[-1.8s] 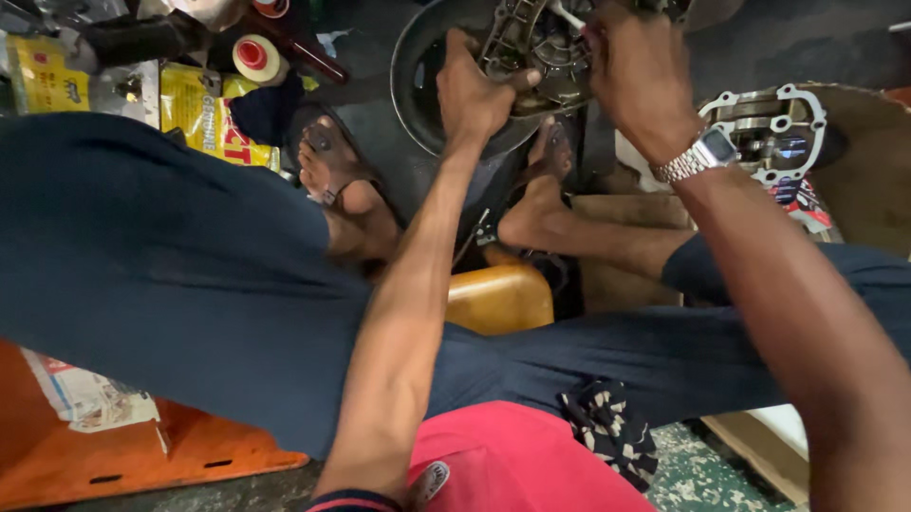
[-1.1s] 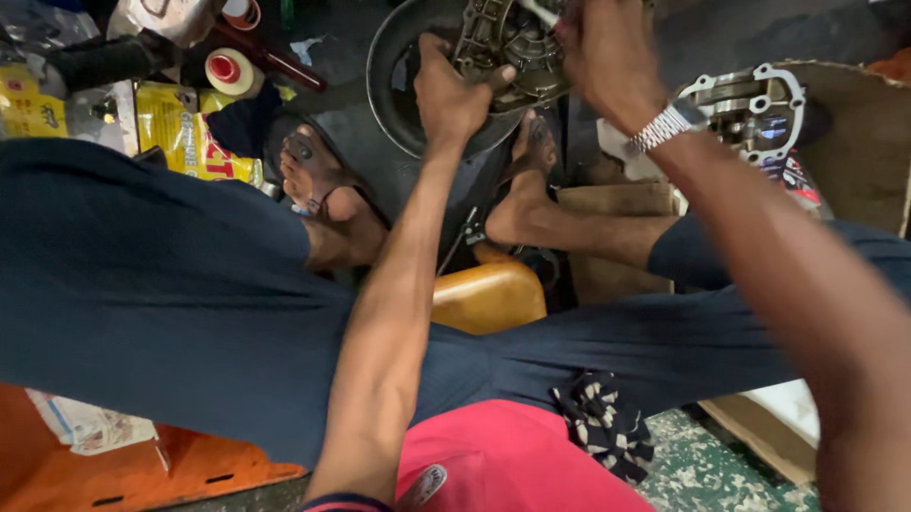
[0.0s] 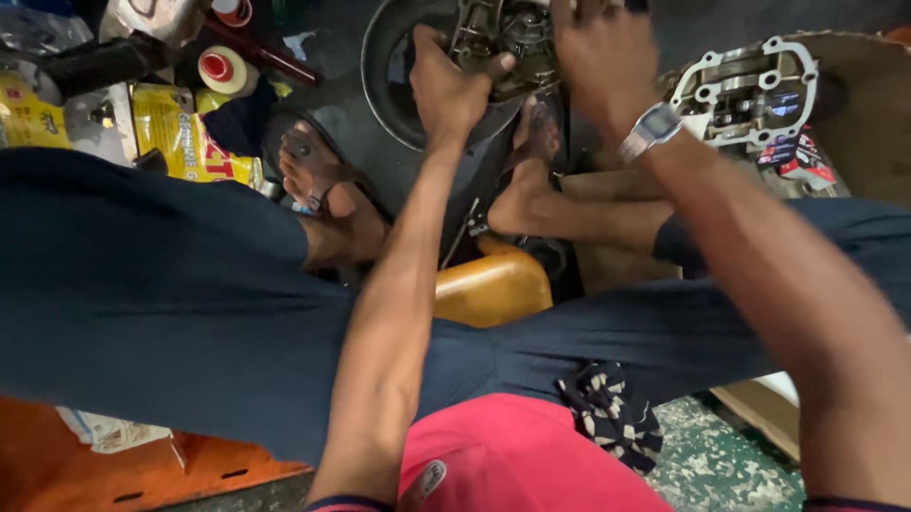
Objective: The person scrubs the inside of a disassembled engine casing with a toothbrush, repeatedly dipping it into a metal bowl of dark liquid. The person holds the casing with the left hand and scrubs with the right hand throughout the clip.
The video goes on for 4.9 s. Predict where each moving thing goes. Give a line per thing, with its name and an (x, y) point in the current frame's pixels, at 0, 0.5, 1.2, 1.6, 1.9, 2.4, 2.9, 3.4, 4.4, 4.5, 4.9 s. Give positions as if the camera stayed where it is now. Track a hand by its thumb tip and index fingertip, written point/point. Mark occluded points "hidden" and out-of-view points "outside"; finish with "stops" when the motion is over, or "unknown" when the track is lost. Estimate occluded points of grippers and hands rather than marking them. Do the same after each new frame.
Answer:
dark metal engine casing: (532, 34) (533, 31) (562, 26) (558, 22) (540, 30) (549, 25) (544, 23) (547, 21) outside stops
white and red toothbrush: hidden (552, 11) (550, 48) (550, 37) (558, 29) (541, 42) (551, 50) (570, 49) (472, 133) (463, 141) (579, 76)
left hand: (510, 58)/(447, 42) (510, 58)/(451, 41) (517, 63)/(460, 46) (517, 63)/(460, 44) (512, 61)/(453, 42) (513, 61)/(457, 46) (506, 56)/(449, 39) (508, 58)/(445, 35) (493, 52)/(433, 31) stops
right hand: (582, 56)/(571, 14) (563, 19)/(564, 14) (562, 78)/(564, 57) (565, 79)/(562, 60) (570, 47)/(569, 37) (566, 83)/(564, 55) (566, 60)/(562, 46) (587, 58)/(579, 45) (421, 129)/(400, 104) (465, 149)/(442, 123) (599, 95)/(587, 73)

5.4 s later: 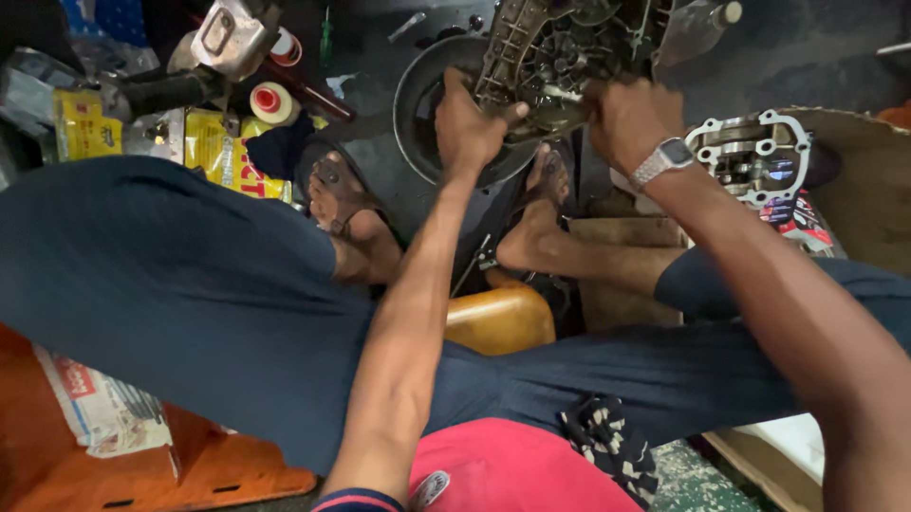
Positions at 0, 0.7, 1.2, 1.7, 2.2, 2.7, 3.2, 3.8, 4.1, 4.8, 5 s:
dark metal engine casing: (575, 54) (570, 64) (570, 68) (572, 65) (569, 72) (568, 73) (558, 93) (542, 86) (573, 82) (566, 77) (564, 78)
white and red toothbrush: (578, 97) (583, 101) (604, 39) (615, 49) (609, 63) (597, 61) (570, 72) (540, 84) (544, 89) (545, 132) (564, 143)
left hand: (523, 106)/(472, 83) (524, 104)/(472, 80) (527, 107)/(473, 84) (530, 108)/(476, 83) (527, 109)/(475, 86) (529, 110)/(475, 85) (531, 112)/(479, 92) (529, 113)/(476, 93) (528, 117)/(482, 95) (522, 107)/(475, 85) (472, 54)/(473, 81)
right hand: (600, 111)/(595, 104) (599, 110)/(592, 97) (628, 71)/(617, 35) (638, 84)/(629, 56) (627, 91)/(621, 76) (609, 74)/(612, 70) (595, 77)/(589, 70) (535, 86)/(531, 74) (552, 114)/(551, 97) (557, 145)/(547, 124) (580, 169)/(575, 151)

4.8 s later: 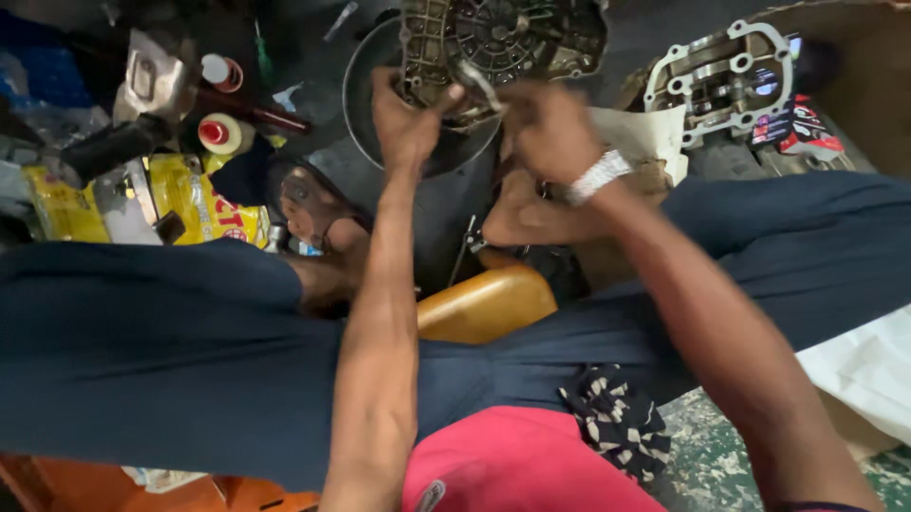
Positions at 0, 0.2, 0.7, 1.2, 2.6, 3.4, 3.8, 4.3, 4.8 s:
dark metal engine casing: (504, 34) (503, 36) (498, 40) (503, 48) (513, 66) (503, 57) (501, 58) (500, 53) (502, 63)
white and red toothbrush: (494, 100) (509, 108) (492, 127) (475, 144) (507, 127) (473, 131) (489, 121) (478, 122) (472, 128)
left hand: (464, 78)/(413, 66) (396, 35)/(412, 62) (362, 24)/(388, 37) (366, 33)/(392, 38) (434, 46)/(424, 57) (425, 40)/(411, 48) (415, 32)/(398, 19) (409, 31)/(407, 38) (398, 41)/(404, 34)
right hand: (510, 110)/(494, 90) (531, 133)/(523, 114) (400, 134)/(379, 111) (499, 177)/(483, 135) (524, 149)/(519, 131) (500, 149)/(485, 133) (515, 147)/(520, 128) (501, 136)/(493, 121) (493, 153)/(478, 134)

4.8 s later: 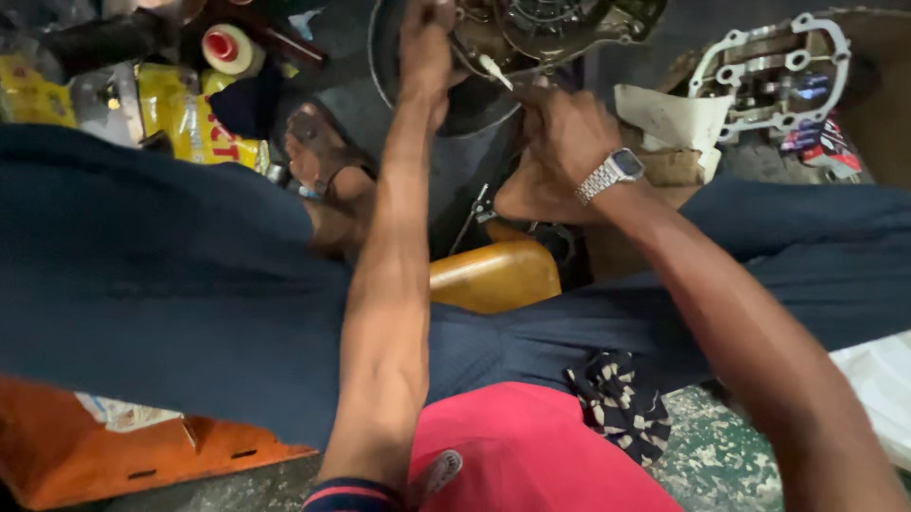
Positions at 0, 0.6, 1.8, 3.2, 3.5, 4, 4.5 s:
dark metal engine casing: (558, 17) (563, 8) (554, 17) (565, 33) (569, 35) (566, 37) (562, 26)
white and red toothbrush: (510, 85) (519, 90) (451, 113) (497, 90) (498, 86) (477, 79) (485, 78)
left hand: outside outside outside outside outside (462, 1)/(475, 3) outside
right hand: (528, 116)/(515, 94) (535, 108)/(523, 87) (448, 111)/(447, 86) (514, 116)/(505, 92) (515, 103)/(503, 86) (497, 91)/(479, 77) (493, 72)/(481, 58)

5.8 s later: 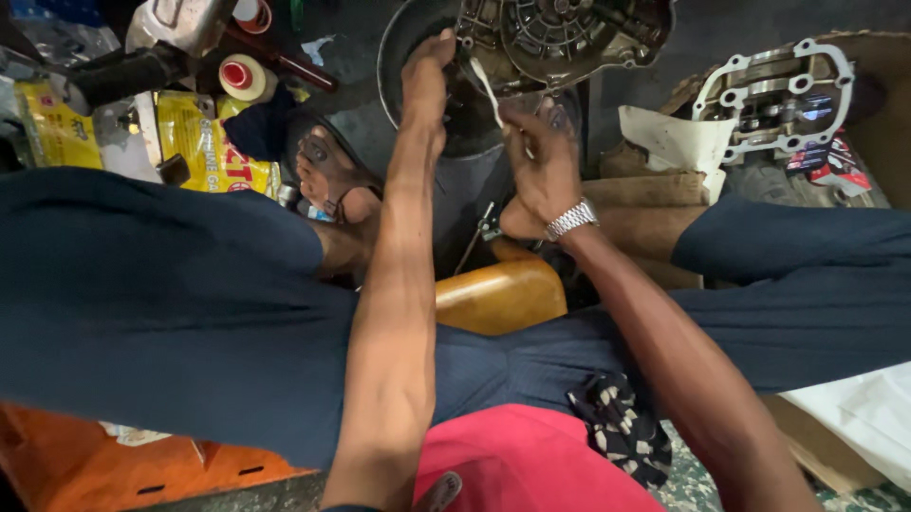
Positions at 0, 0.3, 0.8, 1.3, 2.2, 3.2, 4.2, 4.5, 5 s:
dark metal engine casing: (564, 26) (567, 30) (563, 32) (560, 20) (581, 53) (577, 49) (584, 47) (587, 47) (581, 53)
white and red toothbrush: (497, 111) (487, 94) (507, 104) (499, 100) (484, 92) (487, 89) (479, 89) (497, 59) (488, 89)
left hand: (457, 1)/(468, 1) (454, 6)/outside outside/(470, 6) outside (476, 36)/(488, 40) (484, 22)/(497, 35) (482, 26)/(496, 28) (482, 33)/(498, 29) (484, 34)/(493, 30)
right hand: (497, 115)/(489, 91) (485, 95)/(479, 69) (514, 109)/(512, 85) (441, 86)/(428, 67) (478, 88)/(488, 49) (480, 87)/(485, 38) (470, 79)/(474, 50) (496, 35)/(474, 20) (487, 110)/(482, 72)

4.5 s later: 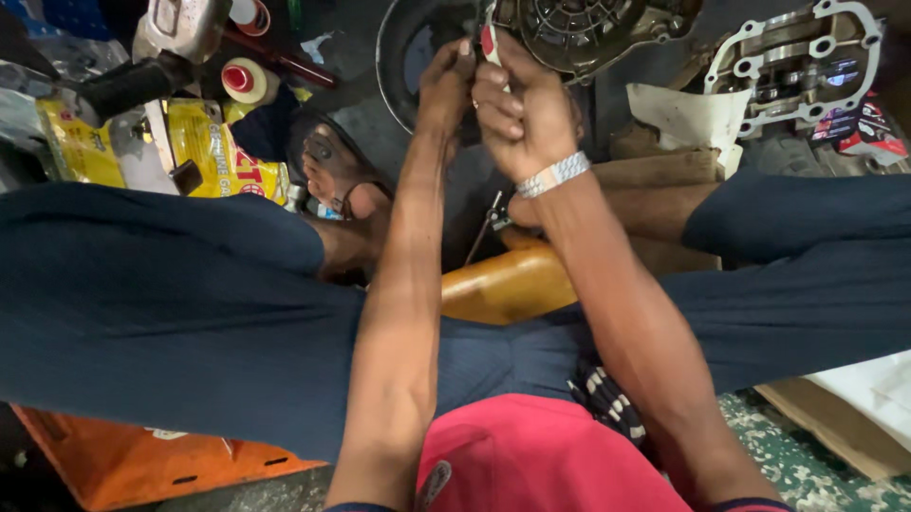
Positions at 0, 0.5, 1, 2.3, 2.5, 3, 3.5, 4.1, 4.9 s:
dark metal engine casing: (587, 23) (581, 31) (590, 22) (584, 29) (579, 22) (522, 59) (625, 12) (631, 9) outside
white and red toothbrush: (490, 43) (484, 75) (483, 73) (501, 58) (511, 60) (504, 37) (506, 49) (502, 41) (435, 40)
left hand: (477, 16)/(493, 11) (479, 18)/(489, 13) (485, 23)/(496, 13) (468, 9)/(483, 5) (470, 4)/(485, 2) (480, 21)/(494, 14) (477, 9)/(490, 8) (472, 18)/(484, 7) (461, 11)/(474, 19)
right hand: (487, 19)/(464, 4) (484, 96)/(477, 58) (472, 90)/(467, 43) (501, 67)/(493, 34) (520, 62)/(512, 42) (504, 39)/(500, 33) (504, 56)/(505, 53) (510, 59)/(506, 50) (419, 84)/(410, 52)

